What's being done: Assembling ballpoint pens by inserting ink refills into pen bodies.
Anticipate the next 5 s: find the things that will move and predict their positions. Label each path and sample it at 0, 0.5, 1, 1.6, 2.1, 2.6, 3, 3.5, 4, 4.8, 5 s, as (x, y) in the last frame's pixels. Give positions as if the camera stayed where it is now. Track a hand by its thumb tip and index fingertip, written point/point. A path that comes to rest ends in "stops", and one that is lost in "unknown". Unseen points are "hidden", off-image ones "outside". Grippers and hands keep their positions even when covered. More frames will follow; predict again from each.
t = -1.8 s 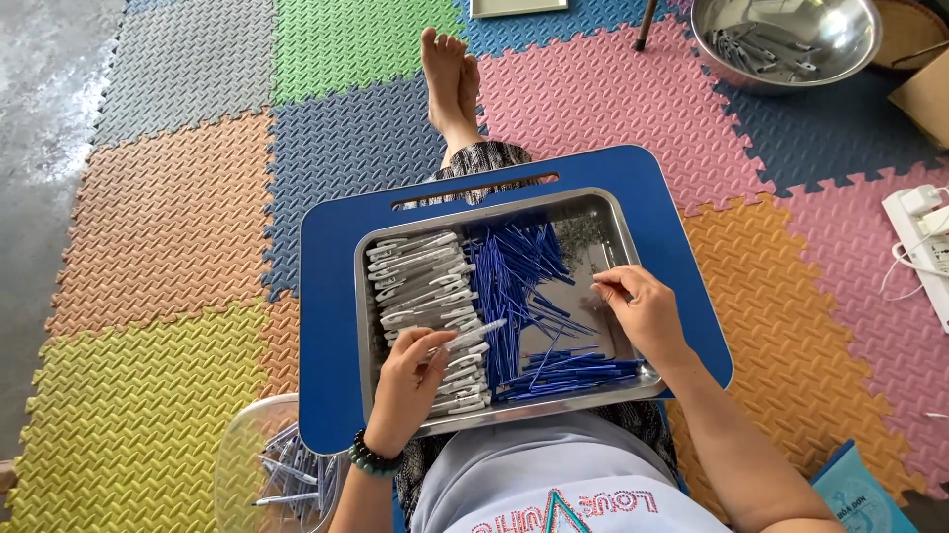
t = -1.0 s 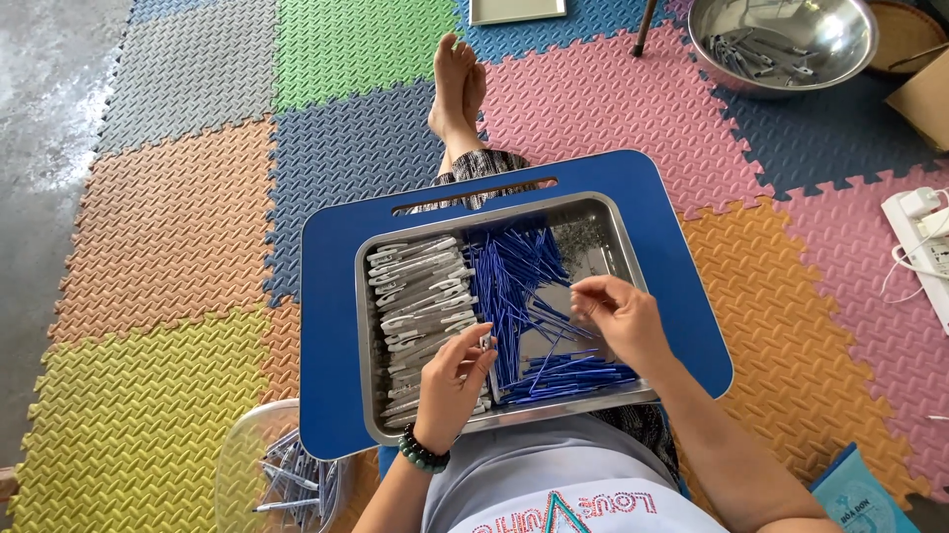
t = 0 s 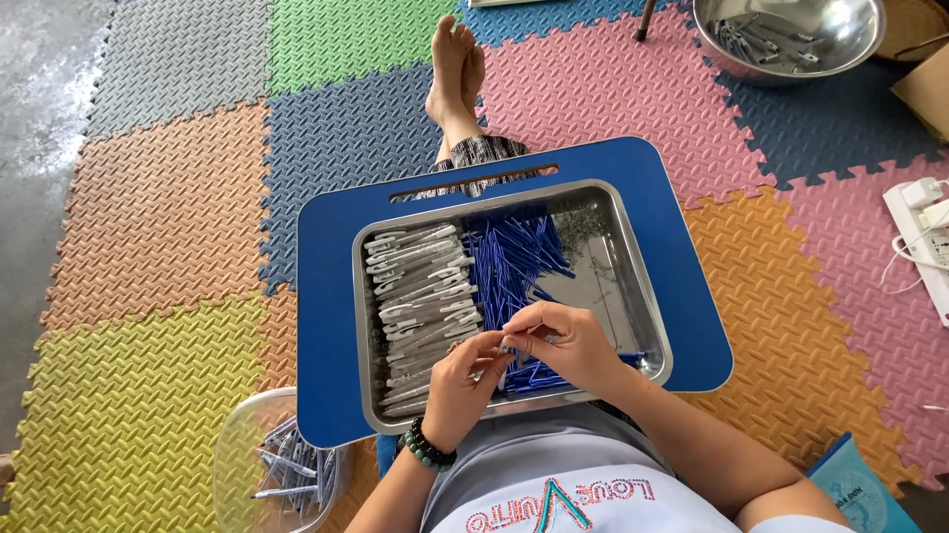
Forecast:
white and clear pen body: (506, 354) (463, 330) (469, 340) (491, 333) (459, 314) (476, 332) (490, 338) (492, 348) (499, 355) (498, 338) (498, 338)
blue pen plunger: hidden hidden hidden hidden hidden (532, 294) (503, 276) (501, 292) (505, 292) stops
left hand: (508, 363)/(505, 340) (467, 331)/(463, 315) (474, 341)/(465, 314) (497, 335)/(493, 304) (456, 308)/(447, 275) (476, 327)/(467, 296) (492, 337)/(489, 303) (497, 344)/(495, 312) (504, 344)/(503, 320) (493, 361)/(496, 341) (491, 359)/(496, 340)
right hand: (511, 344)/(508, 336) (544, 265)/(543, 263) (537, 282)/(525, 264) (509, 282)/(507, 267) (556, 300)/(558, 298) (537, 298)/(532, 281) (507, 282)/(503, 241) (497, 305)/(496, 268) (496, 316)/(496, 261) (518, 272)/(510, 276) (514, 278)/(509, 285)

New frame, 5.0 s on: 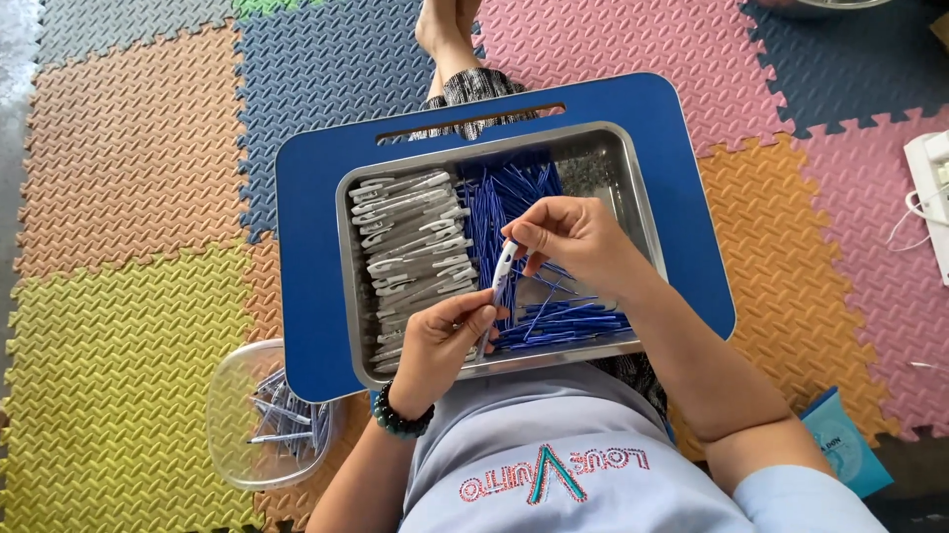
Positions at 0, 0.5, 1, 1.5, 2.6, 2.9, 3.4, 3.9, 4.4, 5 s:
white and clear pen body: (497, 290) (496, 291) (253, 371) hidden hidden hidden hidden hidden hidden hidden
white and clear pen body: hidden hidden hidden hidden (502, 314) (504, 313) (508, 316) (512, 318) (459, 296) (482, 300)
left hand: (489, 312)/(494, 292) (489, 309)/(492, 289) (254, 393)/(248, 391) (305, 292)/(297, 278) (509, 326)/(508, 303) (513, 327)/(515, 308) (519, 329)/(521, 311) (517, 330)/(520, 314) (463, 296)/(464, 263) (478, 288)/(471, 253)
right hand: (516, 227)/(510, 234) (515, 227)/(514, 234) (596, 251)/(595, 247) (599, 238)/(605, 238) (517, 312)/(511, 298) (511, 316)/(508, 307) (515, 321)/(508, 310) (517, 314)/(508, 305) (559, 223)/(553, 220) (537, 251)/(536, 247)

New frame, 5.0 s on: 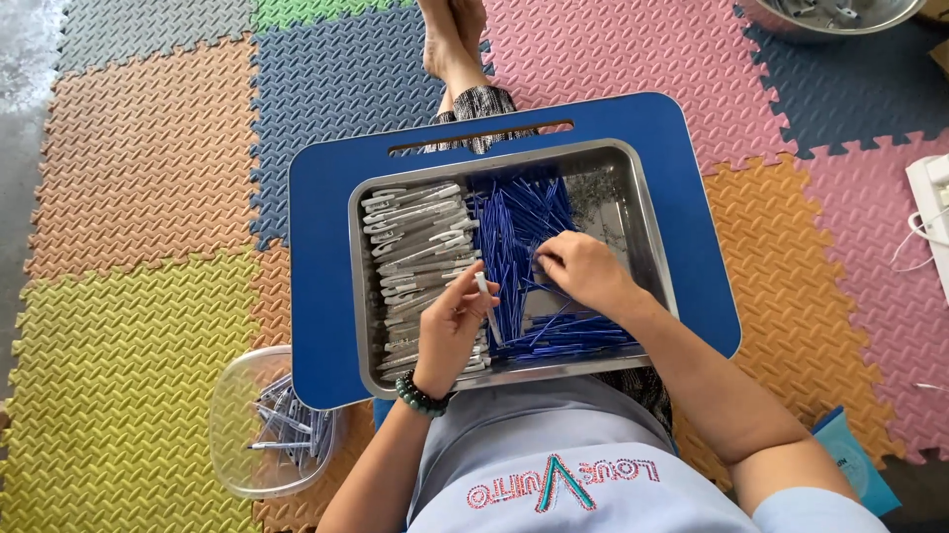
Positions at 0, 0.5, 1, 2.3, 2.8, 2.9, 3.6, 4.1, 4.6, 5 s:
white and clear pen body: (488, 306) (506, 311) (492, 314) (501, 320) (505, 327) (505, 327) (498, 322) (498, 327) (482, 323) (230, 371)
left hand: (485, 295)/(479, 260) (507, 312)/(512, 280) (493, 312)/(493, 276) (498, 322)/(501, 286) (498, 329)/(505, 296) (497, 328)/(504, 297) (494, 321)/(498, 294) (497, 323)/(502, 302) (482, 321)/(487, 298) (236, 375)/(233, 367)
right hand: (542, 260)/(541, 257) (525, 264)/(519, 249) (565, 213)/(566, 208) (514, 266)/(504, 221) (519, 258)/(509, 234) (519, 257)/(513, 236) (512, 258)/(512, 266) (511, 264)/(519, 278) (517, 249)/(506, 239) (559, 265)/(562, 264)

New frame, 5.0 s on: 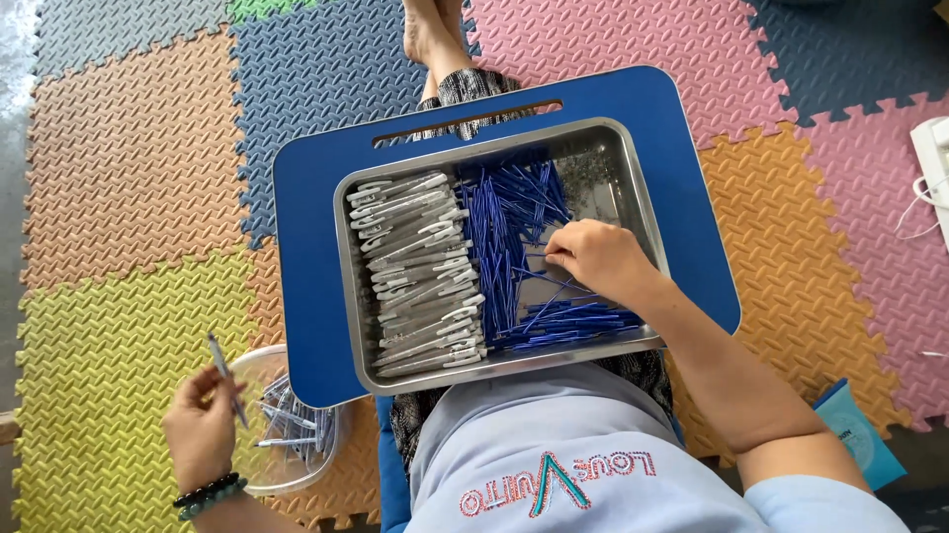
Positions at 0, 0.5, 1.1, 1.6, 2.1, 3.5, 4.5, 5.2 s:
thin blue ink refill: hidden hidden hidden hidden hidden hidden (534, 212) (488, 271)
left hand: (232, 381)/(228, 373) (285, 308)/(276, 292) (417, 243)/(414, 226) (425, 241)/(419, 230) (426, 250)/(422, 246) (503, 317)/(501, 300) (497, 318)/(489, 292) (499, 322)/(494, 294)
right hand: (552, 254)/(555, 254) (557, 280)/(556, 271) (608, 221)/(614, 216) (608, 206)/(608, 219) (590, 196)/(587, 192) (511, 289)/(507, 281) (538, 247)/(535, 183) (493, 272)/(482, 237)

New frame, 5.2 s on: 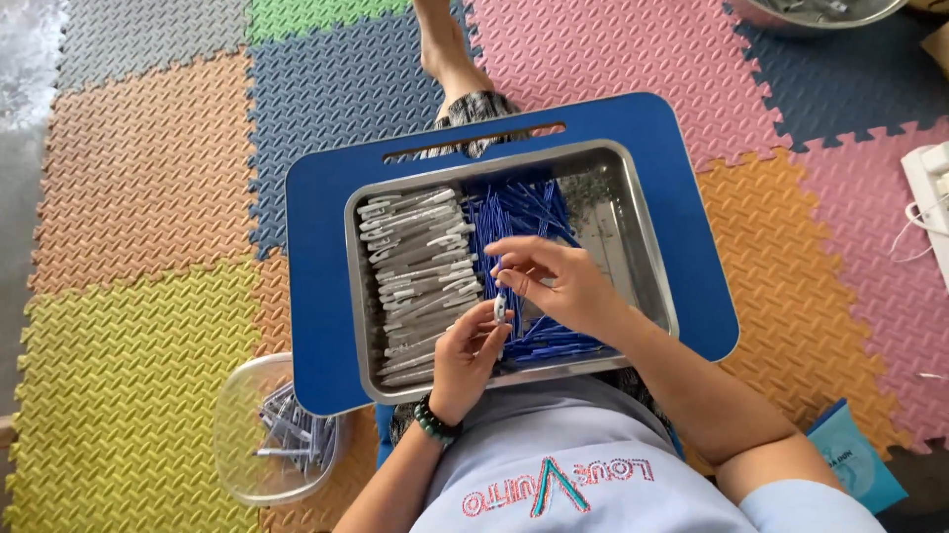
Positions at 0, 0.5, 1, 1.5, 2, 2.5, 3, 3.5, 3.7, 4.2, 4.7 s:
white and clear pen body: (500, 318) (499, 319) (498, 322) (501, 328) (493, 322) (497, 324) (496, 322) (495, 318) (496, 318) (501, 302) (505, 299)
blue pen plunger: hidden hidden hidden hidden (471, 267) (493, 274) (499, 268) (503, 269) (502, 271) (516, 256) (526, 255)
left hand: (506, 328)/(502, 300) (507, 327)/(498, 299) (503, 326)/(487, 296) (504, 331)/(490, 291) (495, 325)/(482, 288) (500, 325)/(493, 292) (496, 323)/(502, 302) (496, 322)/(500, 303) (496, 321)/(499, 302) (498, 309)/(503, 289) (504, 312)/(507, 285)
right hand: (502, 277)/(493, 243) (537, 298)/(540, 290) (562, 288)/(550, 278) (570, 282)/(540, 270) (472, 270)/(462, 248) (493, 271)/(489, 247) (499, 257)/(493, 239) (502, 259)/(505, 250) (503, 257)/(501, 251) (522, 239)/(525, 233) (534, 237)/(529, 232)

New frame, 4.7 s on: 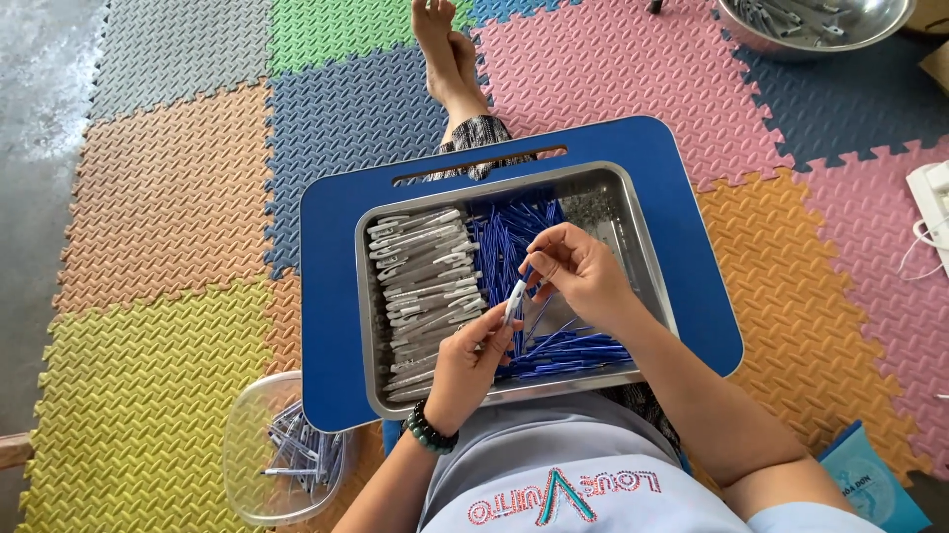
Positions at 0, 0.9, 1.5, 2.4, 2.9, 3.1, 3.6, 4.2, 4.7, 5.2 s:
white and clear pen body: (509, 315) (515, 316) (511, 313) (500, 320) (499, 324) (501, 330) (504, 333) (508, 331) (275, 418) hidden
left hand: (507, 328)/(510, 302) (508, 338)/(511, 314) (501, 343)/(507, 323) (492, 342)/(495, 323) (489, 344)/(493, 327) (490, 347)/(496, 332) (497, 357)/(500, 339) (499, 356)/(503, 337) (265, 442)/(265, 433) (420, 313)/(428, 304)
right hand: (535, 255)/(531, 250) (543, 257)/(533, 250) (538, 270)/(539, 260) (529, 278)/(519, 289) (525, 276)/(523, 297) (531, 284)/(518, 289) (529, 280)/(533, 307) (530, 272)/(548, 310) (610, 244)/(612, 243) (603, 246)/(609, 247)

